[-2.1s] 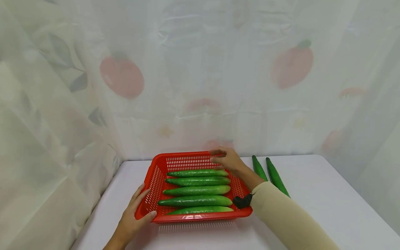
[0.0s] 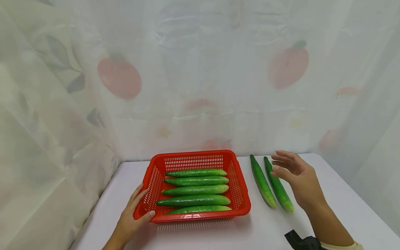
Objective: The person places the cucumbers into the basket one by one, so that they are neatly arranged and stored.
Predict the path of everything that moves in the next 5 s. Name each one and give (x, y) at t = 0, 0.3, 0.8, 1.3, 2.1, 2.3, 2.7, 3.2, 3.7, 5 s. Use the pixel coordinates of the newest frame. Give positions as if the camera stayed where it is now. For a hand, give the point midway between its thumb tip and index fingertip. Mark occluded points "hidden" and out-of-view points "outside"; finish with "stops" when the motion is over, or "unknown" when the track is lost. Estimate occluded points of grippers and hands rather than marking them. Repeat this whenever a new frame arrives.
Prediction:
long green cucumber: (277, 185) (277, 185) (277, 185) (277, 185) (277, 185) (275, 184) (276, 183) (278, 184) (282, 177) (274, 160)
right hand: (272, 161) (283, 165) (289, 175) (289, 184) (280, 191) (280, 192) (283, 194) (290, 193) (294, 190) (296, 175)

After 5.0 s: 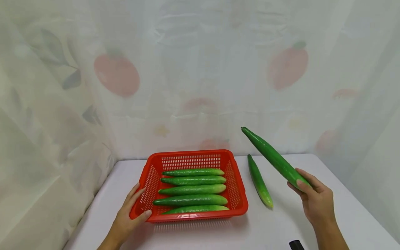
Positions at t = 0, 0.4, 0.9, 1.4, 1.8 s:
long green cucumber: (276, 159) (269, 154) (253, 149) (236, 143) hidden
right hand: (293, 175) (288, 169) (273, 161) (255, 152) unknown

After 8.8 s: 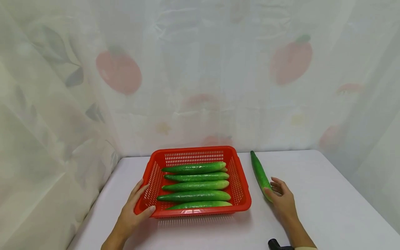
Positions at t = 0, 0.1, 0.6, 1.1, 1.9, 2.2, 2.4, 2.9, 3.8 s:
long green cucumber: (261, 177) (261, 177) (262, 178) (261, 177) (268, 176) (269, 173) (269, 171) (271, 163) (247, 156)
right hand: (264, 184) (263, 184) (263, 185) (265, 186) (279, 185) (280, 183) (282, 181) (288, 172) (272, 160)

